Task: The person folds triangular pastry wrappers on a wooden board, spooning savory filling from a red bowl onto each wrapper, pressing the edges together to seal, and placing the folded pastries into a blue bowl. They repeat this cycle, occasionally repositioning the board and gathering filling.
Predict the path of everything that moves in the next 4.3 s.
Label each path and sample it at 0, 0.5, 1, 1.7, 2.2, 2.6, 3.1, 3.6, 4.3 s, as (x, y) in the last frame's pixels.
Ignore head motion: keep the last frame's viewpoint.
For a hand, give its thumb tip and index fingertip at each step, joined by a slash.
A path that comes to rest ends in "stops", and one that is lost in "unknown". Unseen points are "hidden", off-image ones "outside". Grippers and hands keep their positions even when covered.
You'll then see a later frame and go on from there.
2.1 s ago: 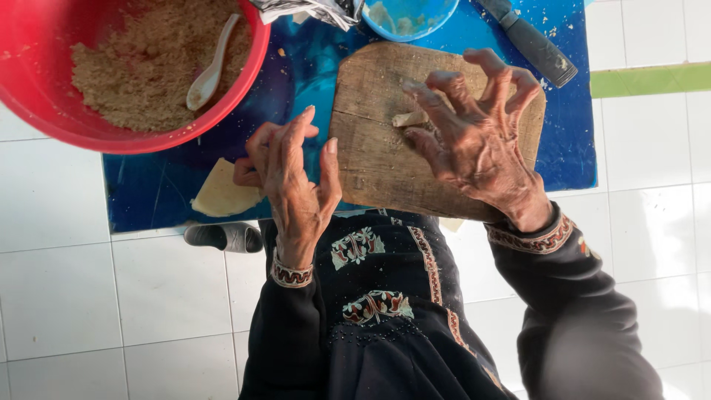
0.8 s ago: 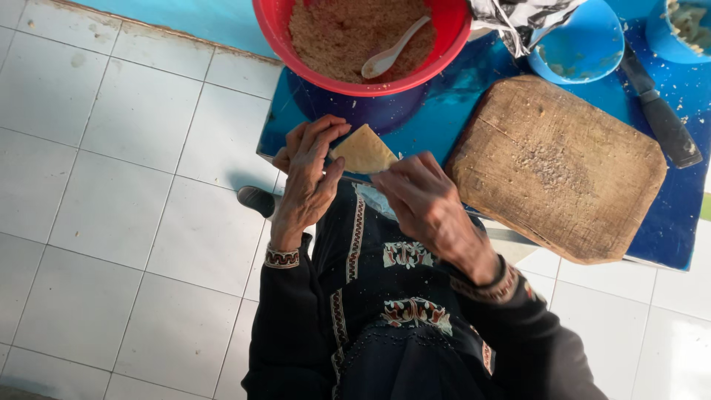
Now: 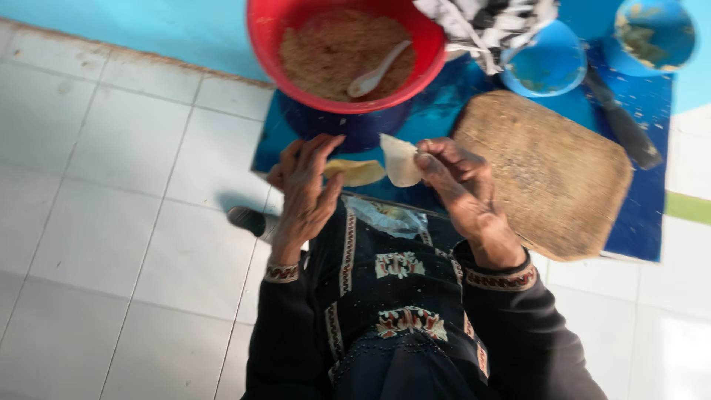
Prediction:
triangular pastry wrapper: (400, 161) (494, 192) (497, 197) (497, 197) (497, 197) (497, 197) (498, 199) stops
left hand: (345, 173)/(340, 139) (423, 189)/(434, 167) (483, 116)/(492, 67) (475, 123)/(495, 69) (474, 125)/(491, 73) (484, 115)/(500, 82) (476, 207)/(472, 200) stops
right hand: (424, 158)/(418, 155) (495, 219)/(504, 204) (519, 114)/(523, 86) (497, 114)/(506, 92) (491, 122)/(505, 99) (517, 176)/(533, 148) (496, 216)/(510, 183) (518, 219)/(510, 182) (504, 217)/(508, 187)

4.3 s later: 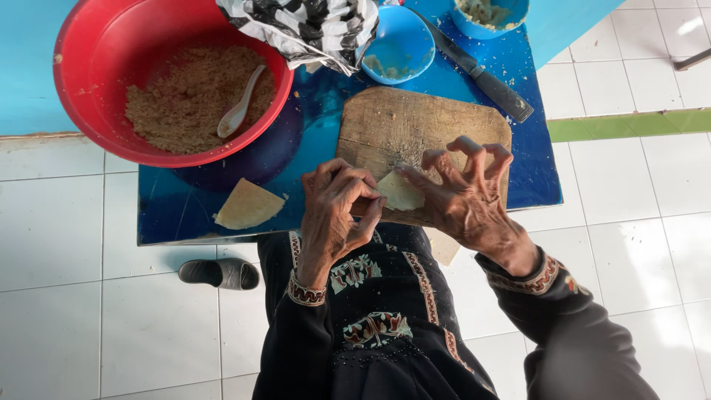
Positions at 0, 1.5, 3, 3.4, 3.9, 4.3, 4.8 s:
white soup spoon: (240, 104) (226, 77) (420, 156) (420, 182) (428, 187) (433, 185) (416, 180)
left hand: (384, 202)/(374, 198) (379, 197)/(374, 187) (384, 204)/(377, 197) (381, 209)/(376, 187) (382, 211)/(376, 188) stops
right hand: (412, 202)/(403, 174) (266, 72)/(254, 60) (462, 139)/(459, 145) (469, 186)/(455, 175) (480, 196)/(465, 184) (483, 188)/(472, 179) (467, 174)/(455, 169)

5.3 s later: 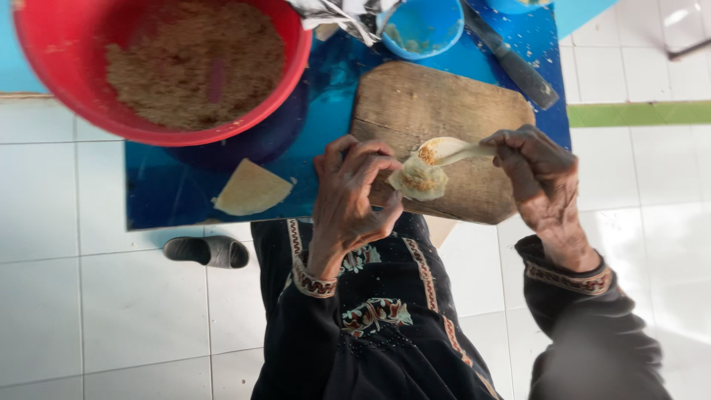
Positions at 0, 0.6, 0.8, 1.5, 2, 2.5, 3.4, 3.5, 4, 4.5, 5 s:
white soup spoon: (453, 151) (236, 58) stops
left hand: (394, 196)/(394, 170) (390, 191)/(387, 169) (389, 192)/(387, 173) (388, 185)/(385, 178) (395, 190)/(398, 178) (397, 188)/(402, 169) (403, 194)/(404, 183) (405, 191)/(405, 180) (408, 191)/(410, 180) (408, 184)/(412, 174) (405, 186)/(413, 169)
right hand: (502, 143)/(486, 141) (416, 143)/(414, 120) (448, 180)/(452, 168) (442, 189)/(444, 175) (438, 190)/(437, 175) (423, 198)/(426, 177) (413, 216)/(420, 180) (415, 209)/(419, 178) (417, 194)/(420, 179) (415, 190)/(422, 176) (417, 193)/(421, 174)

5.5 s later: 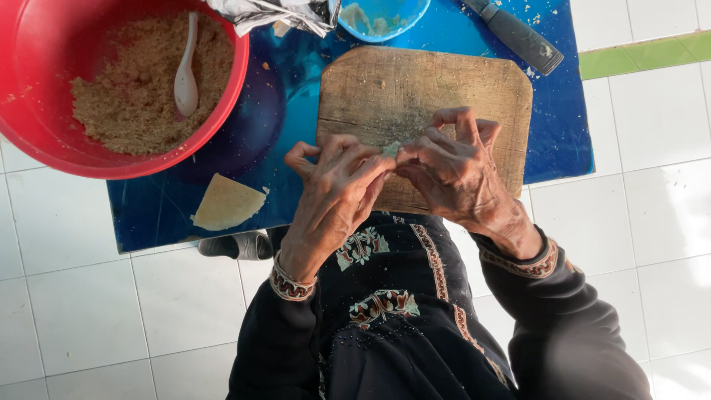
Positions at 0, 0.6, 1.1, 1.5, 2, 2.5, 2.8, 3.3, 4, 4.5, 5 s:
triangular pastry wrapper: (391, 152) (397, 156) (395, 156) (392, 157) (390, 141) (390, 123) (398, 212) hidden hidden hidden hidden
triangular pastry wrapper: (227, 203) (227, 203) (227, 203) (227, 203) (227, 203) (227, 203) (227, 203) (226, 198) (244, 213) (310, 214) (392, 126)
ragged pastry wrapper: hidden hidden hidden hidden hidden hidden hidden hidden hidden (292, 230) (234, 165)
left hand: (387, 176)/(392, 161) (391, 176)/(392, 162) (388, 177)/(395, 158) (387, 174)/(389, 149) (343, 168)/(316, 129) (349, 171)/(319, 128) (275, 192)/(246, 170) (235, 204)/(213, 191) (251, 223)/(237, 194) (266, 220)/(259, 200) (215, 169)/(200, 155)
right hand: (394, 179)/(400, 159) (405, 180)/(407, 162) (398, 176)/(405, 157) (408, 177)/(402, 156) (386, 163)/(393, 117) (390, 150)/(394, 122) (408, 214)/(398, 199) (344, 223)/(338, 210) (267, 227)/(262, 215) (342, 202)/(329, 199) (419, 145)/(412, 137)

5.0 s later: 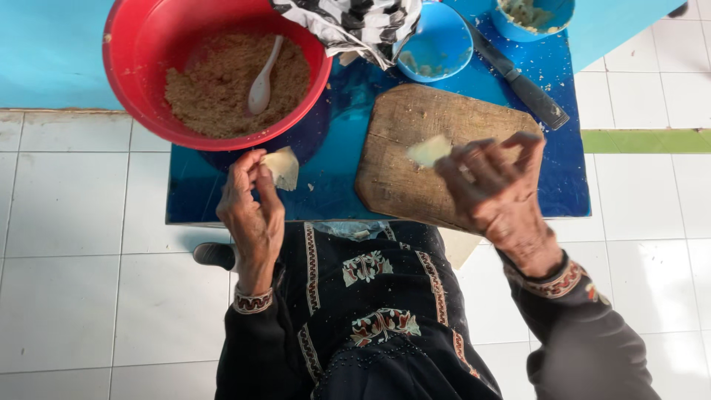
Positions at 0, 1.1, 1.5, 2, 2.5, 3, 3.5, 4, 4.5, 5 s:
triangular pastry wrapper: (430, 151) (433, 175) (433, 175) (433, 175) (434, 178) (441, 177) (434, 177) (435, 177) (425, 184) hidden
left hand: (266, 167)/(257, 152) (405, 141)/(385, 69) (408, 144)/(391, 73) (406, 132)/(390, 78) (417, 195)/(416, 186) (418, 196)/(416, 190) (417, 197)/(413, 191) (419, 194)/(413, 191) (412, 186)/(409, 184) (413, 192)/(407, 170)
right hand: (448, 172)/(444, 164) (401, 100)/(405, 59) (405, 107)/(408, 80) (437, 160)/(444, 133) (434, 193)/(440, 155) (474, 176)/(456, 155) (434, 204)/(432, 169) (447, 198)/(436, 174) (422, 172)/(402, 149) (280, 66)/(268, 55)

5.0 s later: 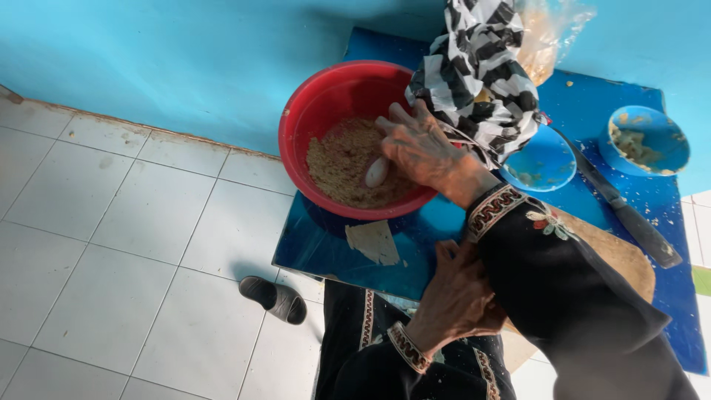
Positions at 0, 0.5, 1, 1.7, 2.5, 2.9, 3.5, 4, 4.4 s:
triangular pastry wrapper: hidden hidden hidden (552, 301) (542, 299) (548, 299) (528, 299) (535, 297) (536, 299)
white soup spoon: (379, 169) (346, 146) (355, 148) (554, 272) (551, 304) (568, 294) (416, 192) (361, 199) (361, 199)
left hand: (508, 303)/(505, 278) (522, 321)/(503, 277) (521, 324)/(504, 280) (516, 303)/(513, 299) (508, 311)/(509, 287) (513, 302)/(507, 288) (499, 305)/(503, 285) (491, 301)/(501, 289) (493, 302)/(505, 297)
right hand: (395, 155)/(386, 144) (365, 149)/(358, 131) (368, 137)/(380, 133) (572, 274)/(576, 271) (587, 315)/(585, 300) (600, 308)/(599, 298) (477, 215)/(472, 194) (563, 321)/(572, 300) (555, 326)/(562, 309)

